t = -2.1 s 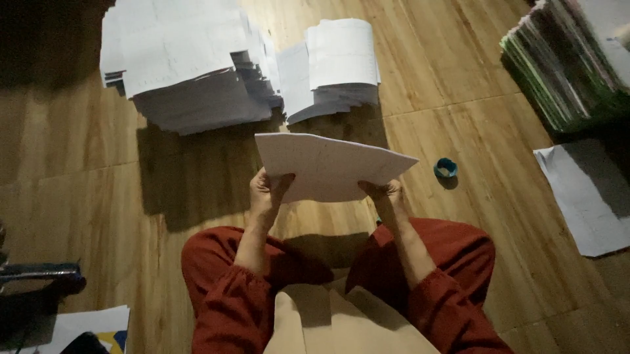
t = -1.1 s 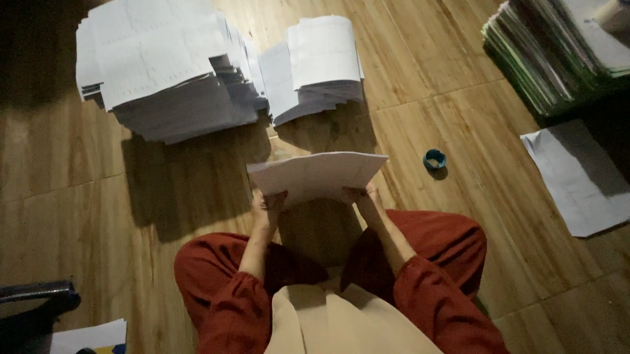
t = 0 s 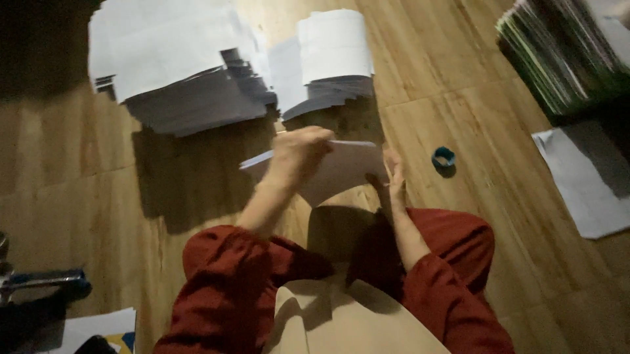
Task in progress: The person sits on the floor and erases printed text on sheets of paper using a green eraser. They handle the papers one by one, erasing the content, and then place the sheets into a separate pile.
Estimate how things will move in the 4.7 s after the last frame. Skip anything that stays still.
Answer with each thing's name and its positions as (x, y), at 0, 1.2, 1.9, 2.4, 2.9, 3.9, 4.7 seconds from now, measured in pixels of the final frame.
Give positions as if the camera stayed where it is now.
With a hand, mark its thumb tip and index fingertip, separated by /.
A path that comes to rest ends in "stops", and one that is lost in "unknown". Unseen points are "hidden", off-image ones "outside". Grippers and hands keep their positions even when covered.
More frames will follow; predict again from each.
white printed paper sheaf: (325, 169) (330, 160) (315, 183) (316, 182) stops
left hand: (334, 145)/(333, 144) (285, 178)/(277, 174) (298, 197)/(295, 194) (300, 191)/(297, 189) (295, 189)/(295, 189) stops
right hand: (405, 164)/(388, 150) (376, 159)/(381, 157) (302, 213)/(301, 203) (313, 187)/(314, 161) (312, 184)/(316, 158) (313, 186)/(313, 161) (311, 186)/(312, 163)

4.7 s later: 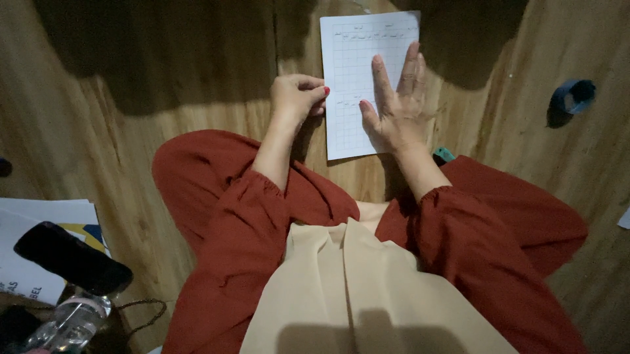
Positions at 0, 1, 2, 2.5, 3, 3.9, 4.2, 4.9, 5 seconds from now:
white printed paper sheaf: (371, 85) (354, 77) (359, 84) (361, 80) (361, 76) (361, 82) (362, 79) (361, 82) (361, 84)
long green eraser: (444, 156) (444, 156) (444, 156) (445, 145) (447, 133) (420, 25) (412, 136) (415, 87) (420, 46)
left hand: (327, 89)/(328, 88) (373, 104)/(390, 74) (362, 124)/(393, 73) (366, 110)/(393, 73) (368, 108)/(393, 76) (363, 109)/(390, 71) (367, 109)/(391, 75) stops
right hand: (360, 101)/(376, 59) (374, 92)/(387, 57) (406, 24)/(451, 27) (401, 137)/(456, 83) (441, 140)/(448, 132) (425, 30)/(425, 18) (421, 140)/(416, 129) (424, 91)/(421, 83) (429, 51)/(427, 46)

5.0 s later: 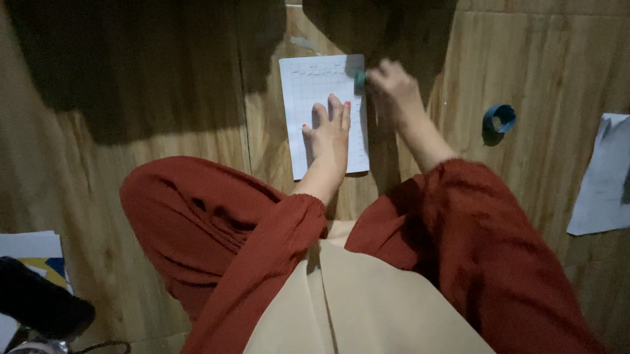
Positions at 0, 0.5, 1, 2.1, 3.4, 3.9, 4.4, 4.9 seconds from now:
white printed paper sheaf: (325, 116) (324, 117) outside outside stops
white printed paper sheaf: hidden hidden outside outside (344, 140) (335, 129) (373, 187) (351, 176)
long green eraser: (366, 80) (412, 84) stops
left hand: (329, 136)/(347, 107) (332, 132)/(342, 108) (302, 143)/(268, 90) (307, 143)/(279, 95) (292, 154)/(282, 126) (284, 150)/(275, 132) (326, 196)/(317, 152) (282, 153)/(276, 145)
right hand: (375, 84)/(372, 80) (374, 135)/(378, 145) (472, 19)/(462, 28) outside (399, 170)/(393, 146) (379, 152)/(376, 137) (418, 156)/(406, 153) (419, 172)/(439, 126)

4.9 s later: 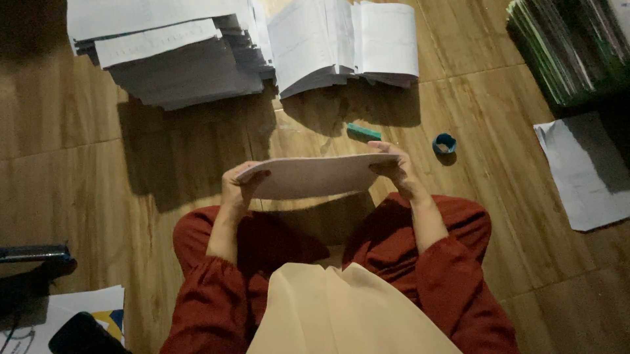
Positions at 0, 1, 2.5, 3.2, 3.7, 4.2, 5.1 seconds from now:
white printed paper sheaf: (317, 176) (326, 167) (310, 176) stops
left hand: (270, 172)/(267, 169) (279, 175)/(270, 172) (298, 184)/(294, 185) (287, 184)/(285, 183) stops
right hand: (367, 168)/(371, 137) (374, 178)/(372, 163) (311, 175)/(311, 152) stops

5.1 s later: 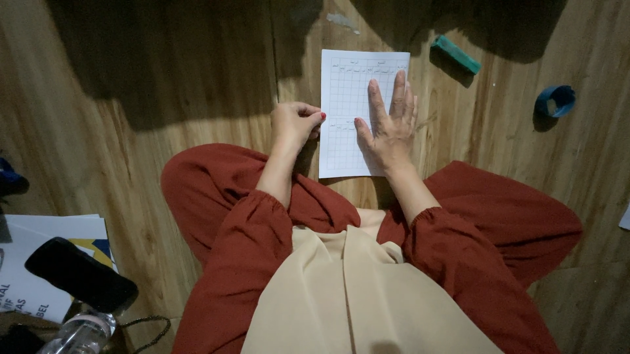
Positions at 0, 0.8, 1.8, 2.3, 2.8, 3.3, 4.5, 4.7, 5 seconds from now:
left hand: (320, 115)/(320, 112) (320, 122)/(318, 119) (323, 155)/(299, 124) (363, 130)/(380, 104) (354, 145)/(380, 100) (355, 147)/(380, 100) (357, 138)/(378, 105) (355, 142)/(380, 105) (351, 146)/(380, 100)
right hand: (357, 119)/(372, 83) (356, 120)/(370, 83) (358, 120)/(371, 84) (379, 119)/(401, 85) (393, 115)/(469, 73) (399, 61)/(492, 3) (380, 183)/(440, 126) (386, 155)/(463, 107) (394, 116)/(482, 61)

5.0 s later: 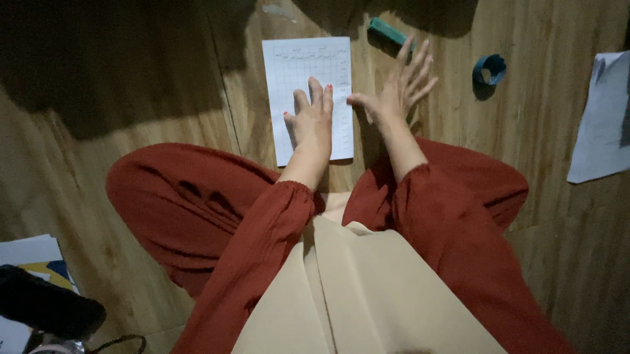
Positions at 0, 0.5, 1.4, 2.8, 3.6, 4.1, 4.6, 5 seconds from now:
long green eraser: (391, 33) (391, 33) (391, 33) (386, 30) (350, 43) (359, 137) (361, 153) (381, 156)
left hand: (307, 134)/(328, 86) (309, 128)/(326, 86) (309, 125)/(328, 89) (316, 117)/(328, 92) (311, 124)/(327, 90) (312, 117)/(327, 89) stops
right hand: (345, 101)/(414, 38) (347, 33)/outside (347, 105)/(368, 100) (381, 42)/(388, 32) (355, 60)/(355, 46) (367, 136)/(366, 132) (364, 145)/(363, 144) (388, 150)/(380, 141)

